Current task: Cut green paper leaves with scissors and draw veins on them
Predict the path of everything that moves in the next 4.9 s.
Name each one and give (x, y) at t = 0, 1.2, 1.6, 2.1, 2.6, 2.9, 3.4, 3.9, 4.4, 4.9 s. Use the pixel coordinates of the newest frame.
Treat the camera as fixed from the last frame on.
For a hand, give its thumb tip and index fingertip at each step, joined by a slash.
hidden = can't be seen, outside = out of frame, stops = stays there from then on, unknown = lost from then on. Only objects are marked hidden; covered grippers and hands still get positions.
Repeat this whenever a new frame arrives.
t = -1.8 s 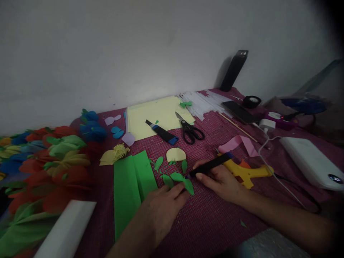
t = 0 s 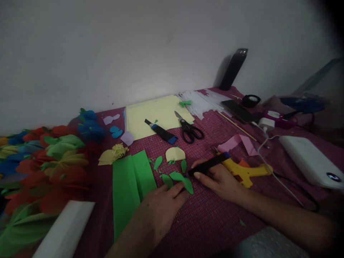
black marker pen: (209, 164) (209, 165) (209, 167) (217, 166) (214, 169) stops
right hand: (196, 174)/(191, 170) (198, 177)/(194, 175) (200, 181)/(196, 180) (200, 171)/(198, 168) (196, 178)/(192, 172) (196, 178)/(191, 171) (195, 178)/(190, 171) (196, 178)/(191, 172) (197, 181)/(193, 176) (200, 186)/(195, 183)

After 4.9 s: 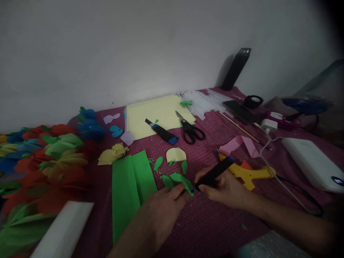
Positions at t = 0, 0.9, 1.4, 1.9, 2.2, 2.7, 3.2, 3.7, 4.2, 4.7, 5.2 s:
black marker pen: (215, 172) (216, 169) (215, 171) (215, 171) (217, 170) (215, 170) (215, 171) (215, 171) (215, 172) (219, 165) (217, 169)
right hand: (201, 188)/(196, 185) (196, 180)/(193, 174) (195, 180)/(192, 174) (195, 180)/(192, 175) (196, 180)/(194, 175) (195, 180)/(192, 175) (195, 181)/(192, 176) (197, 184)/(194, 180) (199, 188)/(197, 187) (202, 180)/(201, 180) (197, 180)/(196, 175)

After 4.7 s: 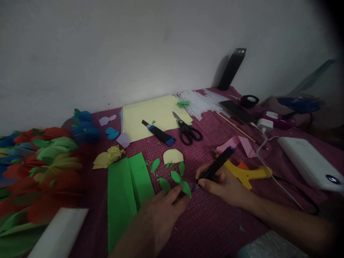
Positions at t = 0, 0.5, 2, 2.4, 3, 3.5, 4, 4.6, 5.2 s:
black marker pen: (216, 166) (214, 170) (211, 170) (211, 170) (212, 169) (212, 172) (218, 172) (213, 173) (211, 174)
right hand: (199, 182)/(198, 182) (195, 182)/(193, 177) (193, 182)/(191, 178) (192, 182)/(190, 178) (194, 181)/(193, 177) (193, 183)/(190, 180) (195, 181)/(192, 175) (193, 184)/(190, 178) (192, 184)/(188, 178)

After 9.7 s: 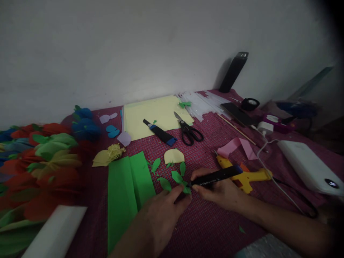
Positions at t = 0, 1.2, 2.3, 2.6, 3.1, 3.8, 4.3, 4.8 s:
black marker pen: (216, 176) (217, 167) (326, 210) (251, 208) (189, 201) (182, 191) (200, 211) (247, 175)
black marker cap (broad tip): hidden hidden (129, 190) (149, 199) (150, 198) (150, 196) (155, 206) (162, 194)
left hand: (170, 210)/(191, 200) (168, 209)/(191, 200) (145, 180)/(147, 172) (173, 191)/(175, 185) (169, 196)/(170, 189) (171, 195)/(170, 180) (177, 210)/(178, 188) (177, 190)/(180, 174)
right hand: (195, 188)/(192, 182) (196, 178)/(194, 175) (308, 196)/(251, 174) (231, 205)/(223, 193) (186, 228)/(187, 193) (201, 204)/(191, 182) (205, 227)/(201, 203) (234, 178)/(226, 171)

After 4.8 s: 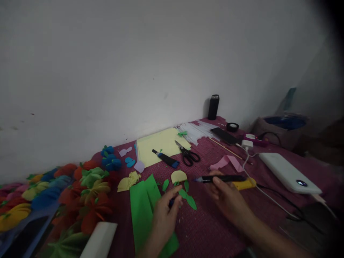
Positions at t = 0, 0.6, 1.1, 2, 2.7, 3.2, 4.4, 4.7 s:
black marker pen: (221, 178) (209, 181) (204, 184) (215, 175) (222, 185) (200, 217) (163, 186) (165, 187)
black marker cap (broad tip): (172, 202) hidden hidden hidden (169, 196) (177, 197) (145, 181) (146, 183)
black marker cap (fine tip): hidden (237, 171) (237, 171) (237, 171) (237, 171) (237, 171) (216, 178) (209, 181)
left hand: (182, 198)/(183, 187) (178, 217)/(194, 208) (177, 218)/(194, 208) (177, 212)/(191, 200) (170, 189)/(172, 183) (171, 189)/(175, 186) (161, 184)/(158, 177) (161, 184)/(160, 179)
right hand: (212, 181)/(211, 179) (196, 190)/(196, 186) (195, 193)/(192, 192) (202, 179)/(200, 176) (211, 188)/(207, 183) (191, 220)/(189, 206) (231, 166)/(240, 167) (213, 185)/(208, 183)

